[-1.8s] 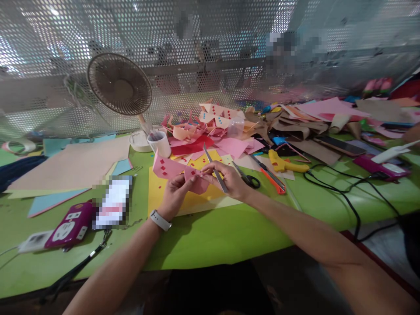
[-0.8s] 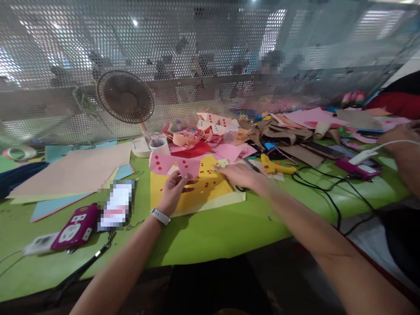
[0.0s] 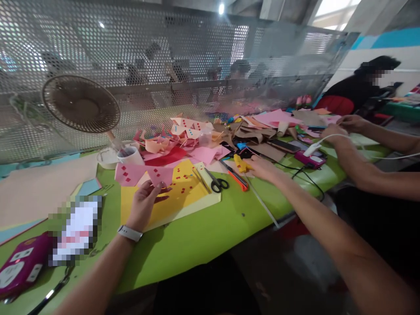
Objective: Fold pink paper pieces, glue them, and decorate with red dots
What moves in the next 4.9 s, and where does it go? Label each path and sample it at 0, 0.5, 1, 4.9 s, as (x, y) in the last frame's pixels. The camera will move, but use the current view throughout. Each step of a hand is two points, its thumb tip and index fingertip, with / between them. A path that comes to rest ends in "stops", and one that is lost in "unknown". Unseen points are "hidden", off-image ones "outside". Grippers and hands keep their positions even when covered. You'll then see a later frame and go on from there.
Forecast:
yellow glue gun: (241, 164) (233, 146) (189, 179) hidden
right hand: (249, 170)/(243, 162) (226, 156)/(225, 152) (184, 189)/(186, 187) unknown

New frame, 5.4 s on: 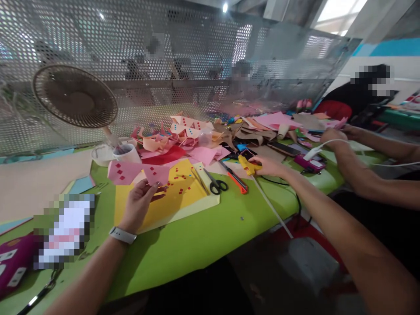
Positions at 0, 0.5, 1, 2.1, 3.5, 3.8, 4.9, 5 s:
pink paper piece with red dots: (138, 172) (136, 171) (129, 172) (129, 171) (130, 172) (130, 172) (137, 175) (138, 175)
metal tweezers: (199, 180) (199, 180) (200, 179) (201, 165) (187, 165) (190, 164) (179, 175) (179, 175)
left hand: (162, 183)/(160, 180) (159, 182)/(158, 179) (153, 181)/(152, 179) (152, 181)/(152, 178) (151, 180)/(150, 180) (152, 181)/(150, 180) (157, 183)/(158, 182) (157, 183)/(158, 183)
right hand: (252, 173)/(247, 164) (247, 167)/(244, 164) (204, 181)/(209, 183) (200, 165)/(205, 169) (181, 166)/(180, 168) (181, 165)/(181, 166) (169, 177)/(170, 176) (170, 176)/(170, 177)

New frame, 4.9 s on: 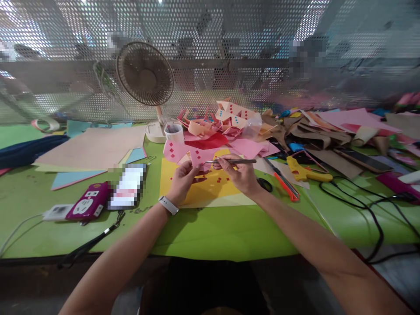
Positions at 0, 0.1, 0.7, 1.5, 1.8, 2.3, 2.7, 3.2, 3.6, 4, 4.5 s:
pink paper piece with red dots: (186, 153) (186, 153) (186, 153) (187, 153) (187, 153) (188, 154) (188, 153) (189, 154) (190, 155) (197, 157) (192, 163)
metal tweezers: (233, 162) (233, 162) (237, 156) (237, 156) (236, 157) (238, 156) (237, 156) (238, 157) (249, 153) (230, 166) (226, 170)
left hand: (204, 165)/(202, 165) (204, 165)/(202, 165) (204, 165)/(202, 165) (205, 166)/(203, 166) (205, 166)/(204, 167) (206, 167)/(204, 166) (207, 168)/(205, 167) (205, 167)/(204, 168) (206, 167)/(205, 169) (208, 170)/(208, 172) (208, 169)/(208, 171)
right hand: (219, 161)/(217, 161) (219, 161)/(217, 161) (224, 153)/(221, 156) (225, 153)/(222, 156) (226, 152)/(222, 150) (228, 152)/(225, 151) (228, 153)/(225, 152) (226, 153)/(223, 154) (236, 147)/(232, 148) (214, 166)/(216, 160) (212, 170)/(213, 164)

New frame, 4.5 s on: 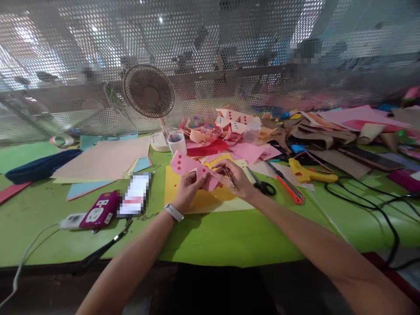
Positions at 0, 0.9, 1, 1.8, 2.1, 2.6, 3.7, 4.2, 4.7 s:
pink paper piece with red dots: (194, 170) (193, 172) (196, 170) (206, 181) (208, 185) (207, 181) (211, 185) (207, 185) (203, 178)
metal tweezers: (226, 175) (226, 176) (226, 174) (228, 178) (227, 179) (237, 172) (229, 169) (222, 176) (223, 175)
left hand: (209, 175)/(210, 177) (200, 169)/(205, 174) (192, 164)/(203, 177) (194, 165)/(199, 162) (206, 177)/(205, 165) (196, 168)/(197, 160) (206, 174)/(209, 169) (206, 176)/(200, 158) (168, 153)/(178, 152)
right hand: (213, 175)/(214, 170) (210, 179)/(212, 173) (213, 176)/(214, 169) (221, 177)/(209, 177) (219, 182)/(207, 182) (229, 173)/(216, 173) (215, 183)/(211, 168) (209, 184)/(206, 181) unknown

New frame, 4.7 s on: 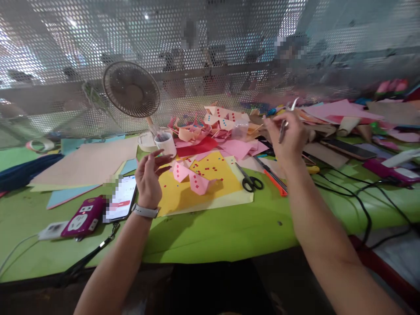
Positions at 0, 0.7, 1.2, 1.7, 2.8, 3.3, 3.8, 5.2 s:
pink paper piece with red dots: (190, 177) (189, 177) (198, 162) (225, 131) (196, 166) (201, 171) (200, 163) (222, 129)
metal tweezers: (210, 173) (212, 173) (228, 156) (252, 140) (226, 154) (220, 158) (224, 156) (250, 131)
left hand: (152, 153)/(163, 152) (167, 164)/(158, 151) (157, 153)/(177, 161) (146, 152)/(150, 157) (184, 167)/(185, 167) (192, 172)/(192, 173) (199, 174)/(200, 172) (200, 170)/(202, 178)

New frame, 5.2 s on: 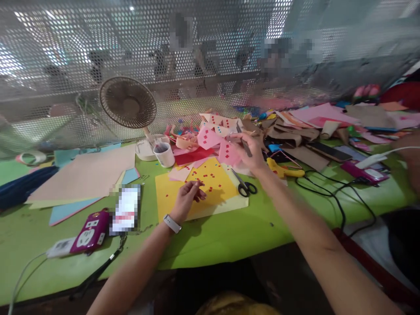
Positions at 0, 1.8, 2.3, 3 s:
pink paper piece with red dots: (220, 144) (189, 131) stops
metal tweezers: (245, 144) (197, 138) (214, 119) (210, 153)
plain peach paper piece: (186, 143) (183, 141) (196, 118) (200, 170)
left hand: (201, 182)/(202, 187) (204, 185)/(207, 195) (204, 184)/(206, 194) (185, 172)/(186, 175)
right hand: (231, 143)/(231, 139) (192, 140)/(187, 136) (205, 115)/(207, 109) (202, 163)/(195, 158)

